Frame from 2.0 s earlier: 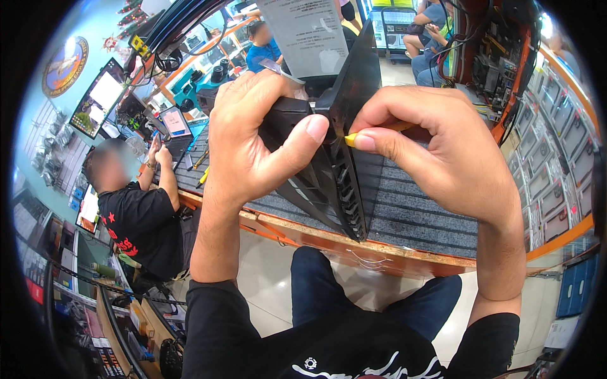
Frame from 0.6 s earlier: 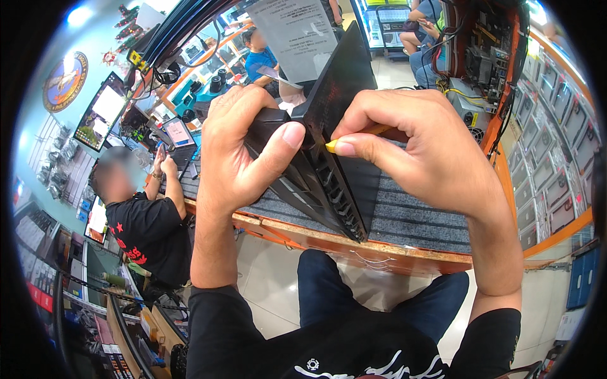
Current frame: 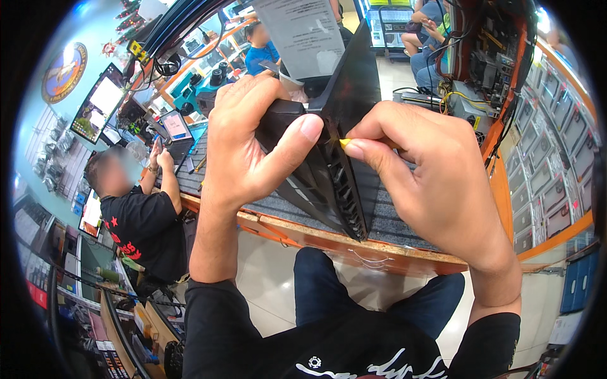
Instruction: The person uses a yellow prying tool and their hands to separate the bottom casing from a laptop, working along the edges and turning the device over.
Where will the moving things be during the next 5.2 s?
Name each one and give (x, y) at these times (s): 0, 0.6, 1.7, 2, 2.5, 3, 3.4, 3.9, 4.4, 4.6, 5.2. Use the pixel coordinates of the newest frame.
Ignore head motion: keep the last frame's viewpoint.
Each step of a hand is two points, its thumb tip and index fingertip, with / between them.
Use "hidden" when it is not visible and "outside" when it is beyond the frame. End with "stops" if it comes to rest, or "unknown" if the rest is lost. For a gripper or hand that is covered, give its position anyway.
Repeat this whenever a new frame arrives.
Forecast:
black laptop: (330, 153) (325, 155) (331, 150) (331, 148) (337, 157) (333, 160) (334, 159) (344, 159) (330, 159) (324, 159) (329, 152)
yellow prying tool: (349, 143) (372, 126) (349, 169) (354, 185) (359, 209) (363, 230) (365, 235) (410, 202) (415, 199) stops
left hand: (316, 128)/(289, 106) (317, 129)/(288, 111) (307, 122)/(275, 111) (307, 120)/(275, 113) (287, 104)/(274, 98) (269, 100)/(265, 85) (264, 90)/(256, 69) (329, 174)/(255, 109) (306, 172)/(265, 142) (310, 167)/(267, 142) (325, 161)/(274, 121)
right hand: (361, 145)/(374, 143) (359, 130)/(370, 126) (362, 171)/(370, 164) (368, 186)/(375, 181) (370, 211)/(379, 210) (371, 232)/(374, 229) (371, 238)/(374, 236) (418, 209)/(414, 198) (412, 202)/(411, 180) (371, 234)/(376, 212) (343, 230)/(360, 215)

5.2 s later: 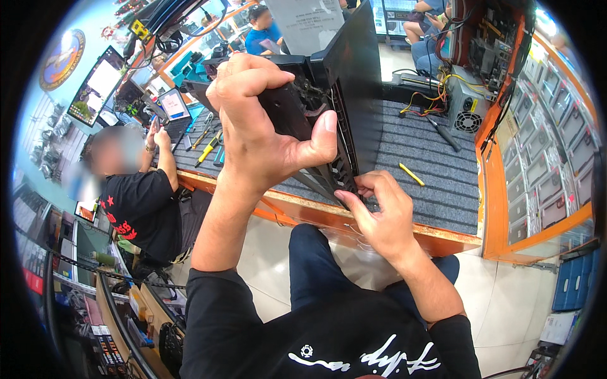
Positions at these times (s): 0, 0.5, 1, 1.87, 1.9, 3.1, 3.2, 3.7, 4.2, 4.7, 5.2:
black laptop: (330, 114) (327, 131) (330, 133) (338, 125) (337, 124) (277, 131) (277, 132) (318, 134) (309, 126) (297, 111) (332, 120)
yellow prying tool: (412, 174) (412, 174) (412, 174) (404, 167) (404, 166) hidden hidden hidden hidden (408, 122) hidden
left hand: (327, 118)/(280, 73) (299, 107)/(235, 66) (281, 101)/(233, 66) (321, 109)/(279, 64) (322, 110)/(281, 65) (336, 200)/(337, 193) (338, 202)/(347, 200) (332, 210)/(337, 209) (246, 196)/(230, 186) (236, 87)/(187, 52) (332, 54)/(325, 2)
right hand: (341, 197)/(359, 182) (370, 212)/(371, 206) (360, 215)/(363, 206) (406, 167)/(407, 156) (408, 168)/(406, 158) (256, 81)/(274, 51) (261, 81)/(278, 49) (300, 111)/(305, 61) (399, 179)/(431, 120) (352, 185)/(346, 181) (359, 187)/(345, 195)

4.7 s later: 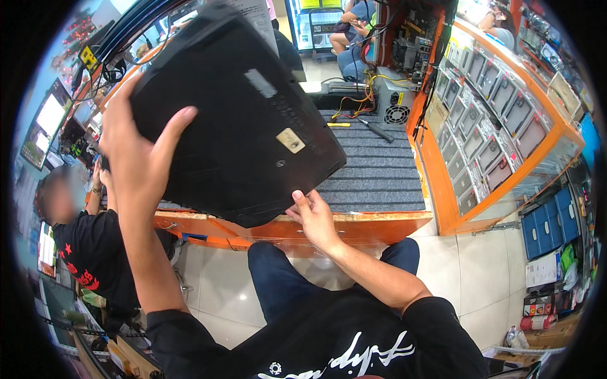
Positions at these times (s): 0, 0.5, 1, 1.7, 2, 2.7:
black laptop: (237, 128) (270, 132) (283, 149) (267, 145) (261, 135) (261, 125)
left hand: (184, 107)/(141, 76) (267, 70)/(262, 24) (296, 62)/(290, 37) (233, 116)/(225, 51) (206, 118)/(185, 65) (279, 188)/(262, 180)
right hand: (296, 191)/(290, 189) (303, 192)/(292, 203) (302, 219)/(307, 204) (296, 221)/(296, 186) (301, 227)/(305, 191) (327, 190)/(339, 149)

